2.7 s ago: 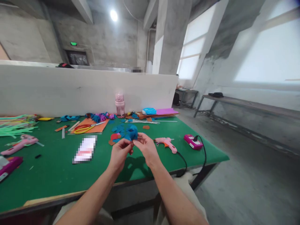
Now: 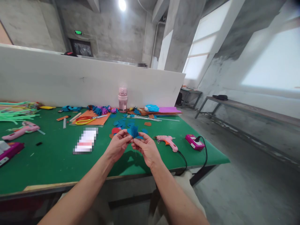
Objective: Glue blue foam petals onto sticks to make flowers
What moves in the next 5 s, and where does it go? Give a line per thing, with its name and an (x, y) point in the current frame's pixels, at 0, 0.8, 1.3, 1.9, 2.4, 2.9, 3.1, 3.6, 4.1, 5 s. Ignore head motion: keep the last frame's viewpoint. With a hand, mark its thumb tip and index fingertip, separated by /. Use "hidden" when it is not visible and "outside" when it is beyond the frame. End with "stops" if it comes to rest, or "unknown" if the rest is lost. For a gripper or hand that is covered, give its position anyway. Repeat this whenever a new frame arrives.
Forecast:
blue foam flower on a stick: (133, 132) (133, 132) (133, 131) (134, 131) (133, 130) (131, 129) (131, 129) (138, 134) (135, 134) (126, 127)
pink glue gun with orange trigger: (167, 141) (167, 141) (167, 141) (167, 141) (167, 141) (167, 141) (167, 141) (167, 139) (165, 139) (154, 130)
left hand: (132, 136)/(130, 132) (132, 136)/(132, 131) (131, 135)/(130, 127) (133, 136)/(133, 137) (133, 136)/(132, 137) (131, 134)/(131, 134) (131, 134)/(129, 134) (138, 141)/(138, 137) (137, 140)/(137, 136) (127, 132)/(126, 134)
right hand: (134, 139)/(135, 134) (135, 140)/(136, 134) (135, 140)/(136, 134) (135, 139)/(137, 133) (133, 139)/(135, 134) (136, 137)/(135, 133) (150, 130)/(148, 128) (172, 144)/(173, 146) (170, 144)/(170, 143) (155, 136)/(153, 133)

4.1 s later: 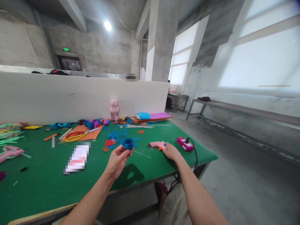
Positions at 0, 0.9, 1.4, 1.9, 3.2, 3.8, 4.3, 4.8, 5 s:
blue foam flower on a stick: (128, 144) (119, 138) stops
pink glue gun with orange trigger: (159, 145) (145, 138) (142, 140) hidden (142, 140) stops
left hand: (130, 151)/(130, 146) (121, 144)/(120, 145) (122, 144)/(121, 145) stops
right hand: (164, 150)/(164, 149) (146, 144)/(145, 142) (144, 148)/(141, 141) unknown

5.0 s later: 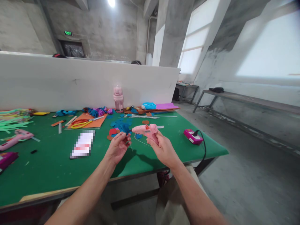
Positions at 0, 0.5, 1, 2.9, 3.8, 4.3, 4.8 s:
right hand: (148, 139)/(146, 128) (148, 139)/(146, 129) (152, 137)/(149, 138) unknown

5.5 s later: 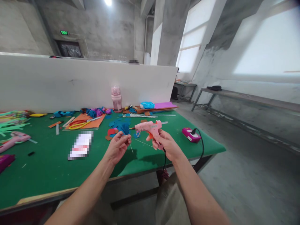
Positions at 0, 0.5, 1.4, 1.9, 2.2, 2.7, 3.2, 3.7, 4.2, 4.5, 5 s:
pink glue gun with orange trigger: (150, 128) (153, 128) (160, 133) (165, 135) stops
right hand: (153, 133)/(150, 134) (154, 134)/(152, 132) (154, 132)/(153, 133) (136, 136)/(132, 133) (134, 138)/(131, 133) (134, 139)/(130, 132) (132, 142)/(129, 132) (150, 127)/(148, 128) (136, 133)/(136, 135) (134, 135)/(133, 134) (135, 134)/(135, 134)

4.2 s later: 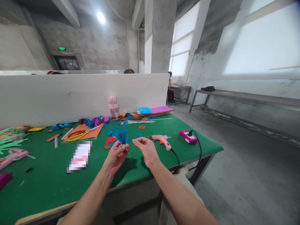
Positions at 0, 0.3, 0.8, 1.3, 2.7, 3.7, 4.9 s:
blue foam flower on a stick: (121, 137) (124, 138) (126, 139) (125, 137) (128, 139) (127, 140) (130, 141)
left hand: (126, 146)/(123, 144) (129, 148)/(127, 142) (130, 148)/(127, 144) (129, 147)/(125, 144) (122, 143)/(124, 145) (122, 143)/(124, 147) (129, 148)/(130, 146)
right hand: (133, 140)/(134, 142) (132, 142)/(130, 142) (132, 141)/(133, 142) (126, 147)/(131, 140) (133, 145)/(134, 143) (132, 146)/(132, 143) (139, 141)/(137, 142)

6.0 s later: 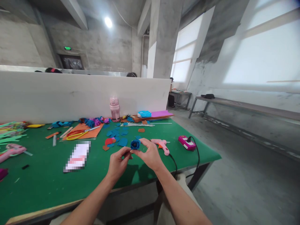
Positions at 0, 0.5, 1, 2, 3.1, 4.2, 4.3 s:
blue foam flower on a stick: (135, 144) (120, 138) (123, 138) (129, 139) (128, 139) (124, 143) (125, 143)
left hand: (131, 153)/(133, 153) (128, 147)/(128, 148) (128, 148)/(129, 150) (132, 151)/(132, 151) (133, 150)/(132, 151) stops
right hand: (133, 149)/(133, 146) (145, 137)/(140, 140) (133, 144)/(128, 145) (129, 147)/(128, 148) (129, 148)/(127, 147) (133, 153)/(128, 149) (133, 153)/(127, 152)

